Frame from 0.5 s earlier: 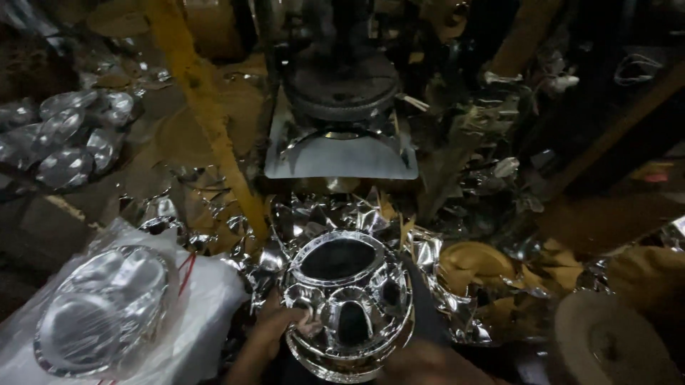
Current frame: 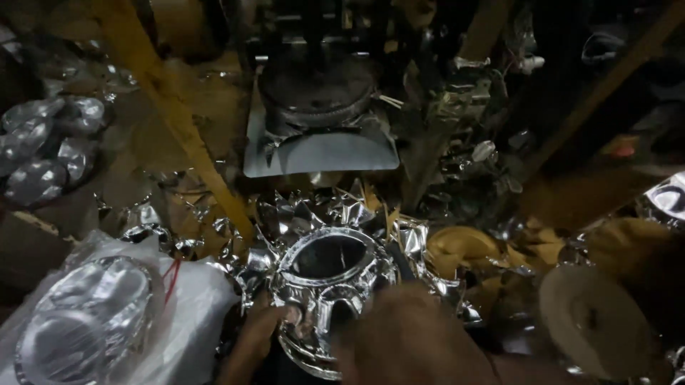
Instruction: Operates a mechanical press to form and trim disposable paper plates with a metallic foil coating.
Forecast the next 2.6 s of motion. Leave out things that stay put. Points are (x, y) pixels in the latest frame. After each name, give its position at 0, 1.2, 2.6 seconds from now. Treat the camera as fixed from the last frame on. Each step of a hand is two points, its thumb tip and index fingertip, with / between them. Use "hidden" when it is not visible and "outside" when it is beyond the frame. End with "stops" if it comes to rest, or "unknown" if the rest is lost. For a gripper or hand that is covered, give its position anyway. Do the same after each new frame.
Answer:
left hand: (290, 313)/(289, 293) (291, 304)/(286, 289) (294, 298)/(288, 286)

